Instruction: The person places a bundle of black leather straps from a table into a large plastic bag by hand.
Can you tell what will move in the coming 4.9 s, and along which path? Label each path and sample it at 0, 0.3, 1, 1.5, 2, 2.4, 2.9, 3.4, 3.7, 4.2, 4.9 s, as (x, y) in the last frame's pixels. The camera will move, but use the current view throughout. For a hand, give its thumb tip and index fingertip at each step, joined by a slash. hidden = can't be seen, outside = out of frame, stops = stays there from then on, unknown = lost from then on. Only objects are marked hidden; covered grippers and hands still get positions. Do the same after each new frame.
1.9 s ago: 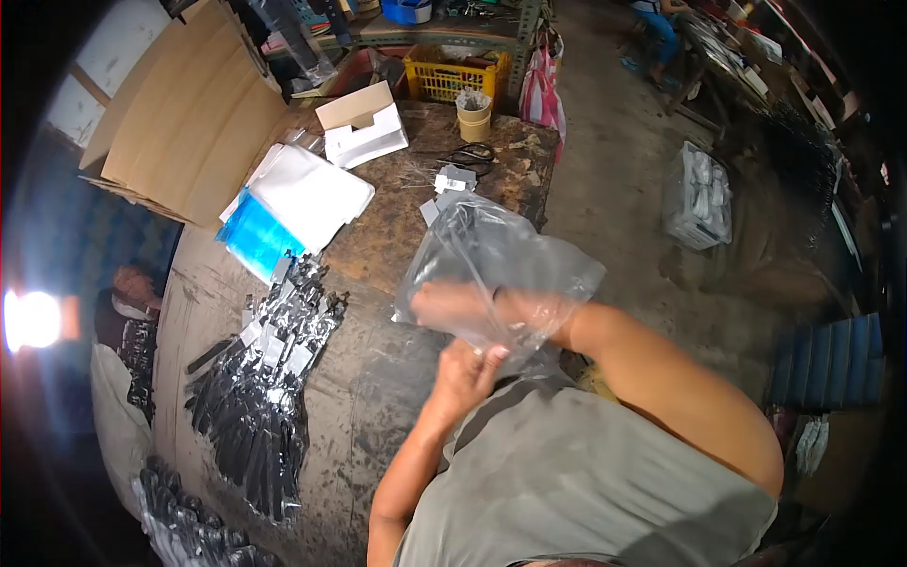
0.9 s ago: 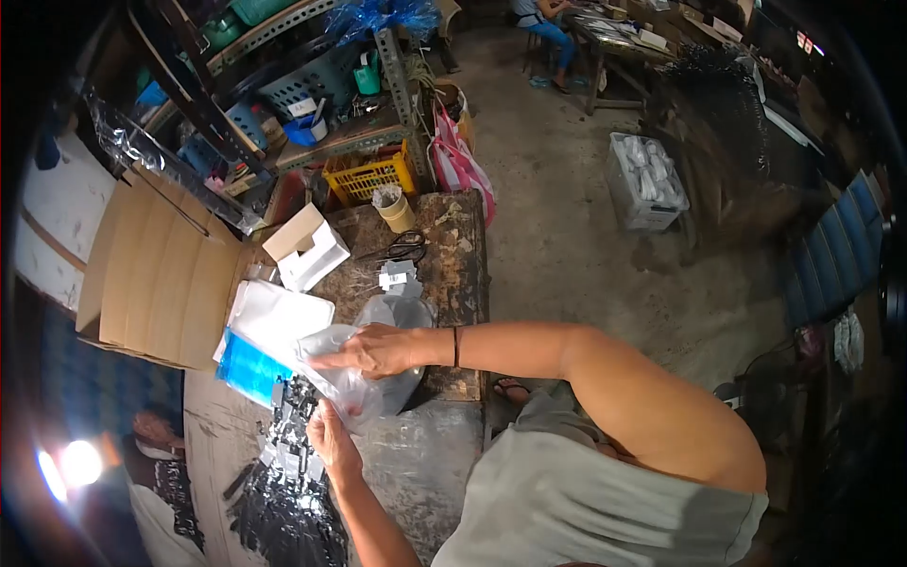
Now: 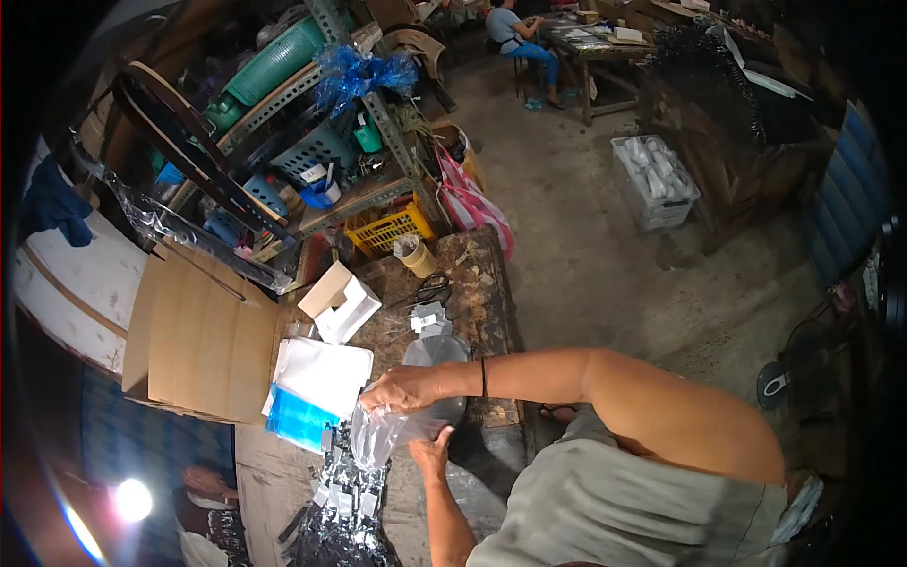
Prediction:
clear plastic bag containing black straps: (418, 411) (436, 414) (400, 413) (442, 458) (446, 461) (446, 465) (435, 465) (450, 479) (480, 501) (498, 452) (533, 327)
left hand: (446, 427)/(423, 428) (400, 396)/(387, 389) (396, 415)/(402, 411) (413, 432)/(411, 429) (409, 439)/(404, 440) (416, 440)/(408, 436) (410, 443)/(408, 434) (421, 453)/(419, 444) (443, 456)/(441, 446) (483, 386)/(482, 374) (519, 300)/(519, 287)
right hand: (385, 414)/(379, 406) (376, 411)/(362, 413) (406, 441)/(363, 401) (436, 473)/(407, 461) (439, 476)/(412, 462) (446, 481)/(413, 460) (440, 480)/(406, 466) (448, 488)/(432, 476) (460, 506)/(446, 493) (475, 417)/(470, 410) (478, 316)/(470, 310)

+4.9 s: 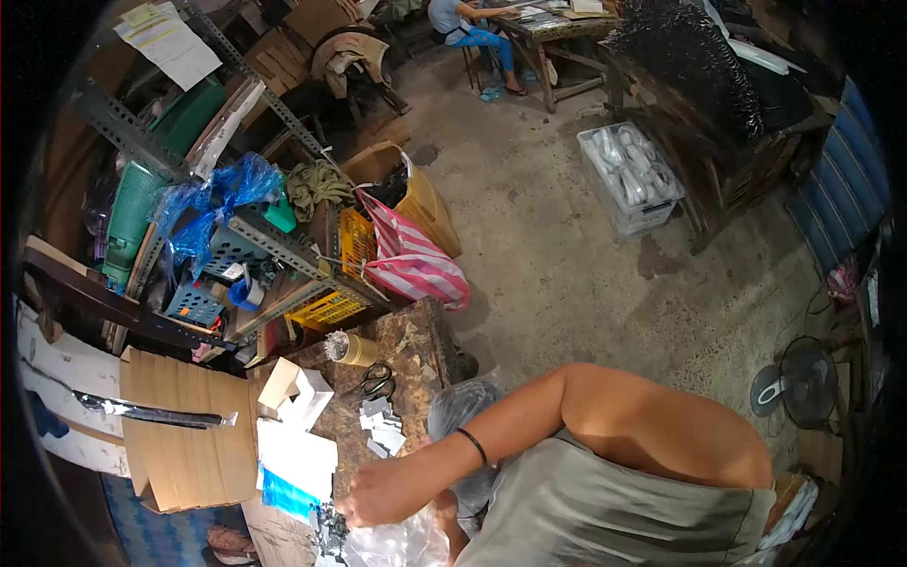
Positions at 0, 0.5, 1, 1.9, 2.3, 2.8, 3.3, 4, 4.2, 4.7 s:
clear plastic bag containing black straps: (446, 503) (411, 511) (431, 523) (515, 490) (502, 513) (493, 521) (431, 529) (294, 453) (225, 444) (342, 513)
left hand: (442, 448)/(440, 437) (432, 464)/(429, 451) (414, 476)/(413, 460) (394, 495)/(446, 439) (387, 487)/(419, 446) (349, 448)/(379, 411) (327, 400)/(347, 366) (234, 396)/(241, 371) (170, 408)/(198, 393) (227, 407)/(241, 379)
right hand: (377, 522)/(371, 512) (474, 478)/(412, 433) (455, 492)/(407, 461) (446, 490)/(429, 490) (418, 525)/(399, 526) (431, 531)/(402, 523) (385, 523)/(373, 508) (175, 457)/(169, 446) unknown

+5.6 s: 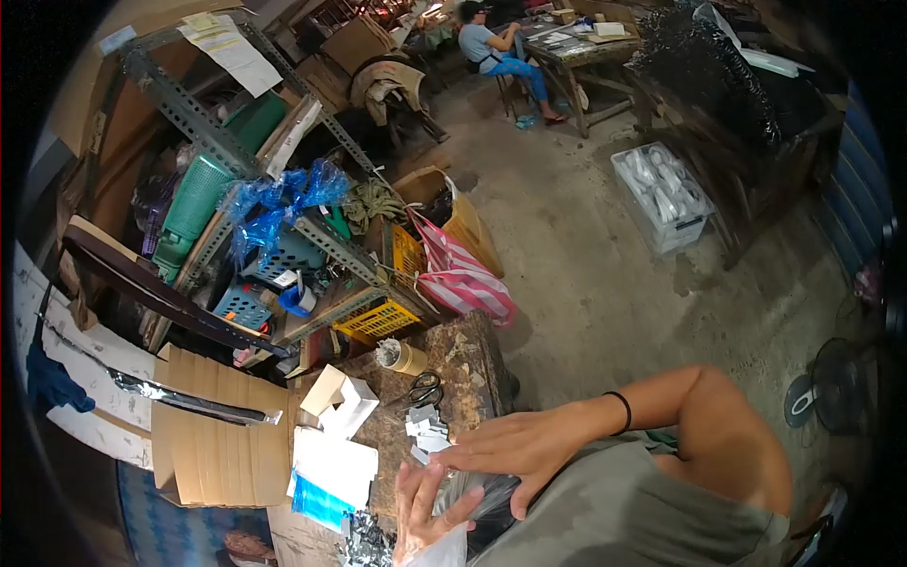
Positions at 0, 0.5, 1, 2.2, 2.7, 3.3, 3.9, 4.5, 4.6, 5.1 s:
clear plastic bag containing black straps: (475, 510) (475, 541) (517, 441) (519, 425) (449, 506) (313, 445) (287, 383) (311, 424) (273, 407) (302, 376)
left hand: (468, 522)/(479, 497) (482, 510)/(501, 483) unknown
right hand: (526, 515)/(448, 461) (500, 533)/(454, 509) (485, 527)/(462, 525) (479, 513)/(456, 506) (373, 511)/(357, 496) (309, 315)/(266, 249) (379, 380)/(372, 282) (386, 400)/(368, 331) (385, 434)/(360, 336) (386, 439)/(347, 391)

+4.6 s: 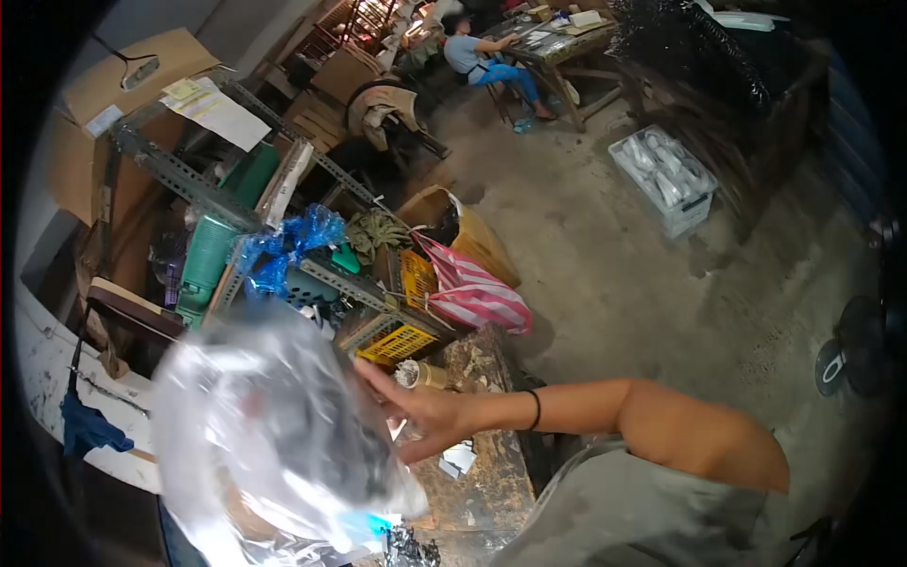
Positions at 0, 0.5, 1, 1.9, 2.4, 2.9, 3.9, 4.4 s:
clear plastic bag containing black straps: (291, 432) (316, 403) (334, 442) (335, 474) (366, 483) (306, 428) (502, 527) (505, 525)
left hand: (321, 454)/(332, 456) (330, 449)/(338, 444) (310, 438)/(315, 429) (295, 459)/(304, 445) (338, 467)/(344, 462) (296, 460)/(297, 454) (465, 533)/(467, 530) (473, 531)/(471, 530)
right hand: (385, 449)/(358, 364) (398, 454)/(362, 414) (400, 365)/(396, 364) (270, 447)/(261, 436) (309, 436)/(289, 410) (365, 505)/(374, 509) (478, 530)/(480, 524) (468, 527)/(471, 530)

